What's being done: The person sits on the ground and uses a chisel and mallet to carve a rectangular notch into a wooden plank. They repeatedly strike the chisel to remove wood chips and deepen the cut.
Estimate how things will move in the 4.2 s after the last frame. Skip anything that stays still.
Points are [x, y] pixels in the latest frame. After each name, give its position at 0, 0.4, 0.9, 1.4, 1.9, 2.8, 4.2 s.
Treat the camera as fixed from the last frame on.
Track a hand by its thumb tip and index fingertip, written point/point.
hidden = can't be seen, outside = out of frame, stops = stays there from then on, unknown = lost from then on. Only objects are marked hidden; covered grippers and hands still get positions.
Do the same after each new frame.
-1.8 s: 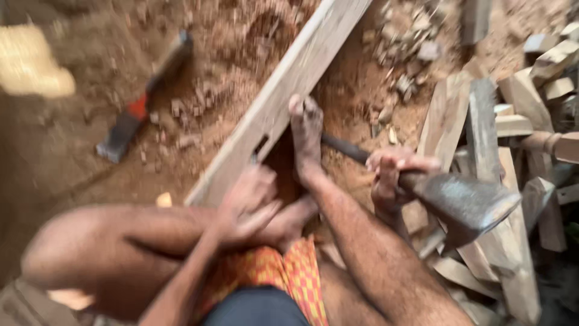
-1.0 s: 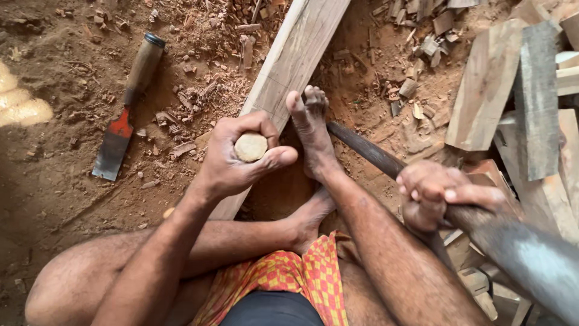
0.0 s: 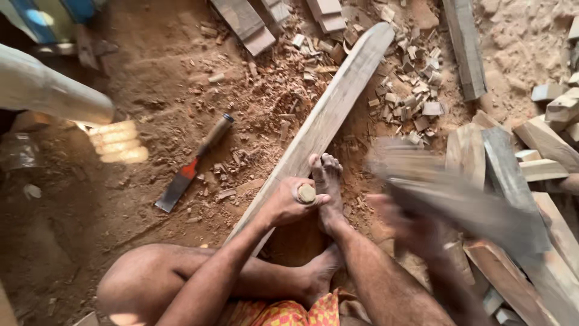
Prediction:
narrow wooden-handled chisel: [306, 194] [297, 204] [287, 207] [290, 204] [277, 239] [245, 179] [272, 187]
iron-headed adze used as mallet: [443, 199] [341, 194] [417, 208] [404, 206] [443, 234] [464, 258] [476, 247]
left hand: [324, 204]/[311, 205] [317, 207]/[314, 199] [313, 188]/[306, 197] [314, 190]/[310, 194] [294, 256]/[281, 258] [273, 189]/[252, 158] [297, 189]/[291, 197]
right hand: [324, 178]/[328, 157] [337, 186]/[335, 167] [319, 165]/[316, 150] [314, 165]/[312, 156] [313, 162]/[312, 153] [308, 173]/[312, 166] [310, 176]/[314, 165]

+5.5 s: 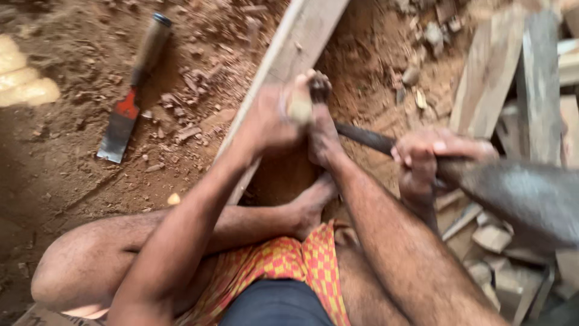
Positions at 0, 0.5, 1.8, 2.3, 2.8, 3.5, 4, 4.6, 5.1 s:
narrow wooden-handled chisel: [298, 109] [290, 64] [259, 136] [312, 78] [286, 106] [302, 95] [298, 106] [295, 129] [285, 114]
iron-headed adze used as mallet: [479, 179] [464, 165] [491, 183] [506, 161] [498, 178] [514, 123] [514, 136] [445, 159] [454, 165]
left hand: [320, 118]/[308, 113] [321, 88]/[295, 90] [299, 153]/[281, 140] [334, 81]/[324, 87] [326, 110]/[313, 103] [329, 107]/[308, 104] [320, 123]/[302, 123] [309, 142]/[293, 149] [304, 106]/[294, 114]
right hand: [301, 96]/[290, 93] [304, 90]/[293, 78] [294, 92]/[307, 78] [317, 90]/[299, 85] [316, 88]/[302, 82] [304, 97]/[304, 75] [309, 95]/[302, 68] [307, 99]/[293, 66] [299, 89]/[303, 61]

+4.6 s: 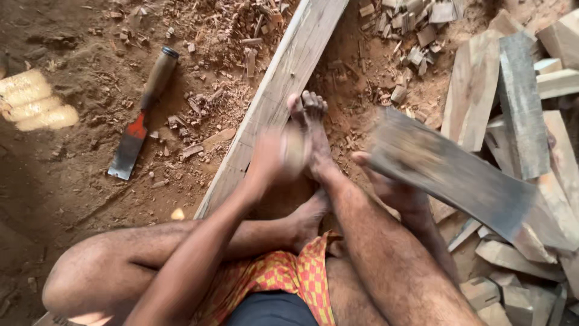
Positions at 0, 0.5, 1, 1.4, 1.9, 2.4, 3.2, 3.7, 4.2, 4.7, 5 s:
narrow wooden-handled chisel: [291, 148] [281, 134] [278, 134] [289, 138] [304, 125] [296, 141] [284, 131] [293, 137] [306, 129] [309, 113] [305, 99]
iron-headed adze used as mallet: [434, 172] [443, 178] [462, 190] [467, 151] [505, 106] [431, 165] [452, 169] [471, 158] [523, 112] [423, 169] [460, 164]
left hand: [304, 159]/[290, 166] [298, 126]/[290, 134] [304, 141]/[285, 147] [309, 147]/[296, 146] [321, 134]/[310, 133] [311, 145]/[297, 152] [310, 130]/[295, 132] [315, 143]/[304, 140] [323, 138]/[312, 137] [318, 121]/[313, 124] [316, 124]/[317, 117]
right hand: [302, 120]/[289, 91] [295, 111]/[298, 86] [298, 114]/[297, 94] [310, 113]/[307, 101] [309, 109]/[303, 92] [311, 116]/[309, 97] [303, 106]/[307, 90] [307, 113]/[303, 93] [317, 110]/[303, 105] [313, 113]/[304, 104] [310, 103]/[301, 96]

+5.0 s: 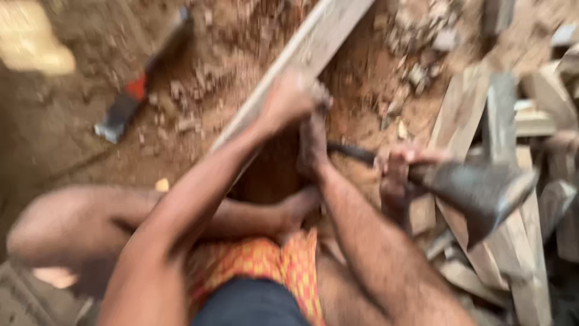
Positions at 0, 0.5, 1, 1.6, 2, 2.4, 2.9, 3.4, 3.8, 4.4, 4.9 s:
narrow wooden-handled chisel: [312, 92] [296, 124] [294, 126] [256, 179] [288, 116] [299, 120] [302, 115] [299, 118] [302, 94] [289, 123] [275, 123]
iron-headed adze used as mallet: [443, 179] [472, 190] [472, 166] [361, 152] [413, 201] [375, 150] [509, 145] [399, 176] [433, 179] [448, 179] [356, 135]
left hand: [318, 118]/[320, 112] [322, 139]/[303, 134] [310, 138]/[301, 133] [293, 202]/[273, 196] [315, 122]/[294, 124] [315, 133]/[312, 124] [316, 129]/[304, 124] [311, 129]/[296, 134] [315, 119]/[307, 117] [313, 129]/[296, 129] [307, 130]/[293, 127]
right hand: [314, 99]/[305, 92] [298, 116]/[291, 112] [317, 97]/[311, 88] [305, 108]/[314, 95] [302, 100]/[309, 77] [319, 117]/[319, 85] [314, 100]/[311, 85] [311, 102]/[305, 91] [302, 106]/[305, 90] [300, 94]/[299, 84] [326, 142]/[327, 116]

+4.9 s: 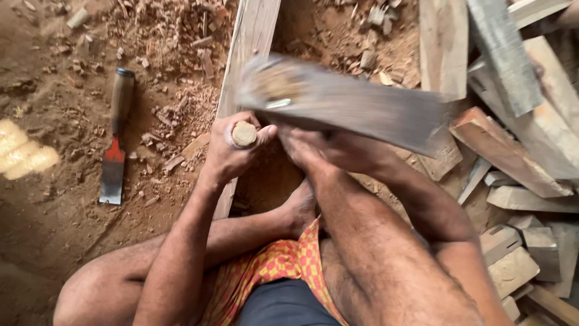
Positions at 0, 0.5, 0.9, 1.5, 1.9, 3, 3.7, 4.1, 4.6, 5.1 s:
narrow wooden-handled chisel: [243, 134] [236, 137] [259, 120] [252, 90] [248, 137] [245, 137] [262, 121] [255, 133] [247, 144] [247, 150]
iron-headed adze used as mallet: [330, 109] [291, 110] [341, 89] [408, 125] [413, 144] [442, 145] [495, 103] [299, 98] [295, 106] [399, 145]
left hand: [276, 127]/[263, 130] [265, 129]/[263, 118] [273, 121]/[268, 116] [276, 81]/[264, 92] [266, 122]/[257, 134] [272, 132]/[259, 141] [288, 127]/[274, 126] [279, 137]/[272, 126] [268, 138]/[261, 129] [275, 118]/[269, 115]
right hand: [304, 128]/[294, 103] [294, 131]/[288, 114] [285, 101]/[277, 87] [261, 99]/[254, 82] [267, 107]/[249, 80] [253, 97]/[258, 76] [267, 103]/[257, 76] [294, 102]/[283, 77] [306, 99]/[300, 72] [264, 109]/[254, 84]

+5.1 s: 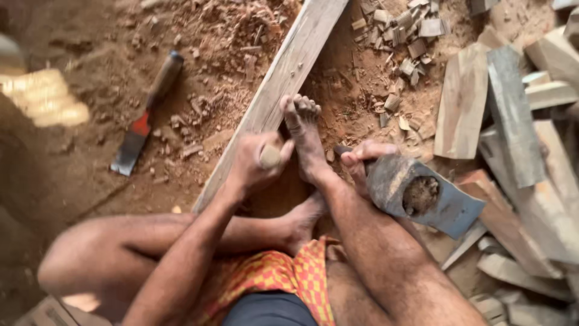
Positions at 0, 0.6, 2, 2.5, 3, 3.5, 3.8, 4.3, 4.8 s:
narrow wooden-handled chisel: [269, 157] [281, 140] [277, 148] [289, 112] [260, 144] [282, 136] [293, 138] [280, 143] [262, 164]
iron-headed adze used as mallet: [407, 188] [431, 181] [328, 138] [435, 178] [432, 191] [474, 169] [416, 131] [325, 115] [430, 170]
left hand: [303, 134]/[297, 130] [306, 148]/[291, 144] [292, 153]/[295, 143] [294, 123]/[292, 113] [292, 143]/[273, 148] [309, 141]/[295, 139] [315, 143]/[303, 139] [299, 151]/[300, 138] [280, 162]/[269, 168]
right hand: [290, 125]/[287, 101] [294, 126]/[290, 95] [309, 133]/[305, 124] [292, 115]/[288, 105] [291, 108]/[293, 100] [300, 115]/[296, 100] [301, 119]/[293, 118] [302, 128]/[299, 121] [289, 112]/[292, 107]

